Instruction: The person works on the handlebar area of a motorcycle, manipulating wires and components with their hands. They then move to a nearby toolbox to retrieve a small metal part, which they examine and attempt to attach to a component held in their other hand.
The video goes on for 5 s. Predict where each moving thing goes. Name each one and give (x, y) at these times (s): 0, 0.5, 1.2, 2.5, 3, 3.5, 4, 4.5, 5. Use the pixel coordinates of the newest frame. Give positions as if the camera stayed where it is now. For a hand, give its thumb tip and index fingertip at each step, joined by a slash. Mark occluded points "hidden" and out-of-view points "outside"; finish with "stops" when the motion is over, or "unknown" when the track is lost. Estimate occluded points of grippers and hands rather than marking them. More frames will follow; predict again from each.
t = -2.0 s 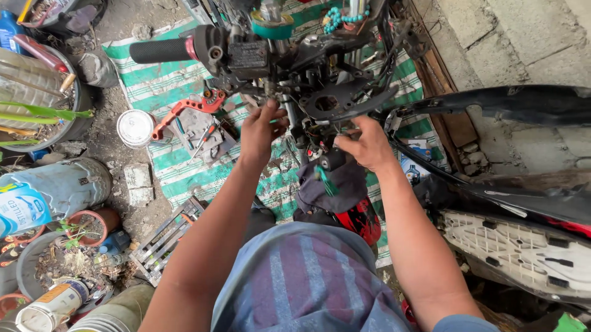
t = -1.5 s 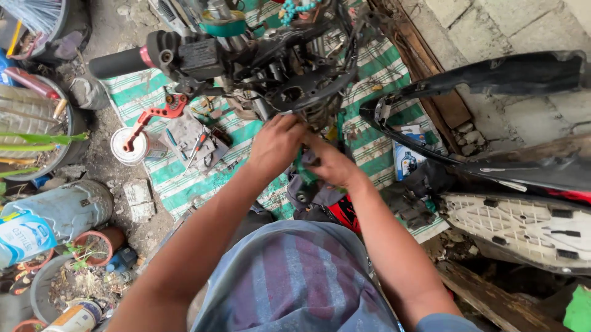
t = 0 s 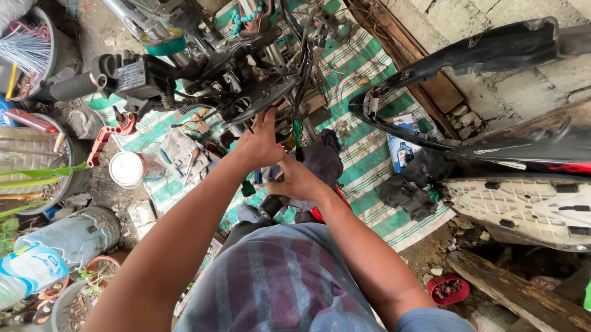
black ignition switch with wire and green connector: (272, 201) (288, 199) (285, 169) (298, 135) (308, 138) (288, 151) (254, 167) hidden hidden
left hand: (274, 154)/(276, 110) (281, 149)/(279, 126) (220, 128)/(221, 116) (255, 137)/(259, 131) (246, 142)/(252, 136) (236, 114)/(228, 113) (257, 148)/(260, 144) (281, 162)/(293, 147) (280, 111)/(275, 106)
right hand: (268, 185)/(265, 146) (281, 182)/(278, 150) (280, 155)/(271, 115) (293, 129)/(285, 108) (301, 123)/(294, 110) (284, 140)/(276, 122) (254, 150)/(263, 111) (264, 143)/(267, 105) (261, 146)/(268, 116)

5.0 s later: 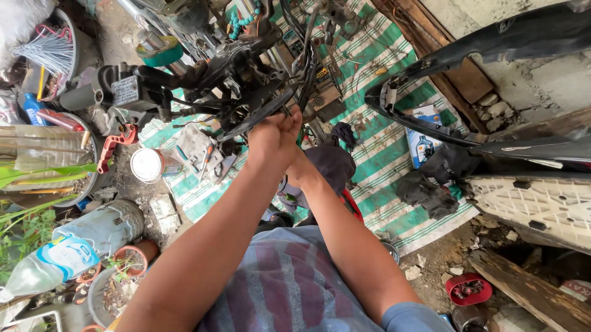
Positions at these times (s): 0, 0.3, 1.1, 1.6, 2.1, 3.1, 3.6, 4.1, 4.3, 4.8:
black ignition switch with wire and green connector: hidden hidden hidden (289, 195) (308, 189) (214, 241) (164, 228) (190, 223) (209, 220) (211, 196)
left hand: (283, 117)/(279, 111) (276, 110)/(273, 106) (276, 141)/(271, 125) (271, 126)/(268, 126) (270, 131)/(281, 127) (181, 263)/(192, 227) (158, 231)/(160, 219) (190, 224)/(188, 221) (208, 220)/(208, 220) (210, 197)/(212, 197)
right hand: (265, 154)/(272, 122) (266, 156)/(271, 139) (288, 167)/(292, 141) (288, 181)/(284, 161) (309, 179)/(302, 163) (221, 250)/(214, 223) (174, 226)/(173, 212) (214, 180)/(215, 179) (226, 166)/(227, 163) (223, 151)/(214, 148)

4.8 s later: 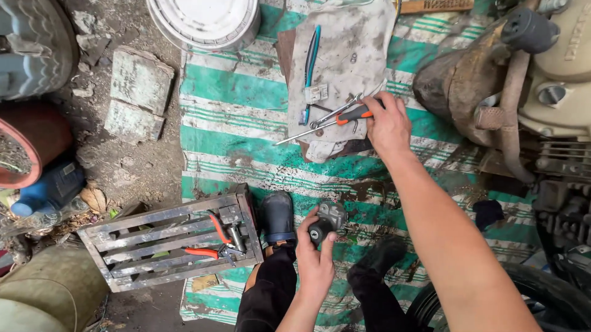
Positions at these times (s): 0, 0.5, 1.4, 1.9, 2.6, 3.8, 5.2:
black ignition switch with wire and green connector: (325, 224) (323, 215) (330, 216) (334, 213) (318, 232) (332, 232) hidden
orange and black screwdriver: (349, 115) (391, 132) (345, 79) stops
small metal washers: (354, 57) (354, 57) (354, 57) (356, 59) (369, 117) hidden hidden
left hand: (331, 234)/(319, 219) (329, 224)/(316, 209) (338, 225)/(323, 211) (344, 223)/(330, 211) (302, 217)/(319, 207) (321, 211)/(337, 214) unknown
right hand: (375, 121)/(364, 99) (385, 145)/(394, 128) (366, 101)/(368, 96) (359, 55)/(361, 58) (369, 111)/(370, 111) (360, 159)/(352, 145) unknown

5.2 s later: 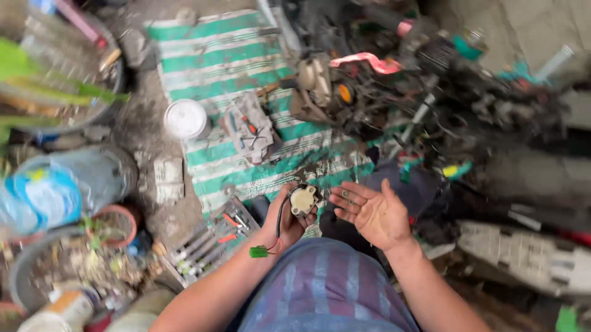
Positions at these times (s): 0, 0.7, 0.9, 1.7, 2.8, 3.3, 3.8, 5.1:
black ignition switch with wire and green connector: (303, 200) (414, 285) outside outside outside outside outside outside
left hand: (297, 183)/(309, 193) (429, 280)/(424, 293) outside outside outside outside outside outside
right hand: (389, 180)/(344, 184) (434, 318)/(422, 326) outside outside outside outside outside outside

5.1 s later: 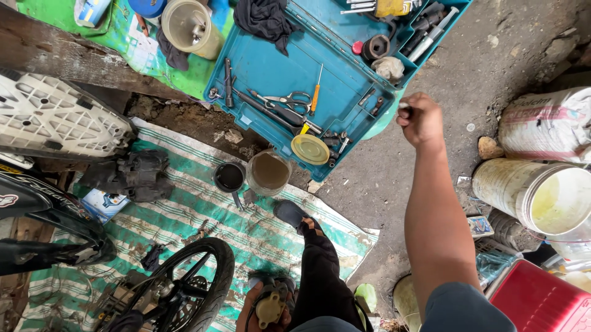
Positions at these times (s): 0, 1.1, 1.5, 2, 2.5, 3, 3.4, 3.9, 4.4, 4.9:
black ignition switch with wire and green connector: (271, 307) (252, 294) outside outside outside outside outside outside outside outside
metal socket-head bolt: (405, 111) hidden hidden hidden hidden hidden hidden hidden outside outside
left hand: (261, 283)/(281, 286) (251, 286)/(249, 265) outside outside outside outside outside outside outside outside
right hand: (410, 105)/(414, 104) (347, 164)/(352, 165) outside outside outside outside outside outside outside outside

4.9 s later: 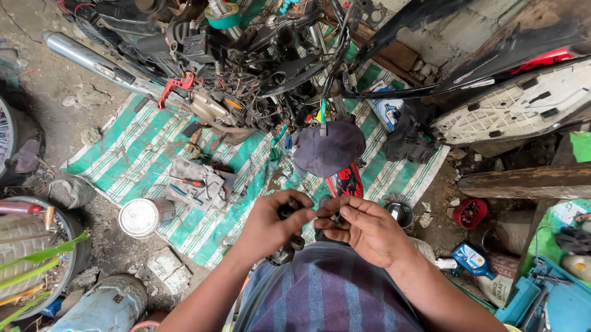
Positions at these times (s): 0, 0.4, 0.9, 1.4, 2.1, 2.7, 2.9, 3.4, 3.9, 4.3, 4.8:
black ignition switch with wire and green connector: (285, 245) (287, 247) (288, 249) (284, 247) (287, 251) (291, 255) (301, 255) (302, 251) (306, 251) (310, 251) (315, 251)
metal socket-head bolt: hidden hidden hidden hidden hidden (305, 215) (303, 215) (307, 215) (310, 222) stops
metal socket-head bolt: (336, 219) (328, 225) (334, 224) (342, 231) (328, 224) hidden hidden hidden (330, 220) (332, 226) (334, 222)
left hand: (312, 219)/(310, 210) (320, 227)/(321, 217) (314, 216)/(320, 213) (313, 216)/(317, 214) (318, 222)/(322, 221) (324, 219)/(324, 213) (325, 219)/(321, 214) (324, 215)/(324, 216) (323, 223)/(325, 220) (330, 229)/(333, 224) (335, 229)/(335, 219)
right hand: (342, 209)/(326, 206) (332, 213)/(320, 208) (346, 222)/(324, 210) (349, 216)/(336, 216) (347, 222)/(332, 217) (330, 224)/(324, 221) (326, 225)/(323, 222) (331, 223)/(328, 218) (338, 218)/(331, 218) (342, 225)/(338, 226) (334, 230)/(329, 217)

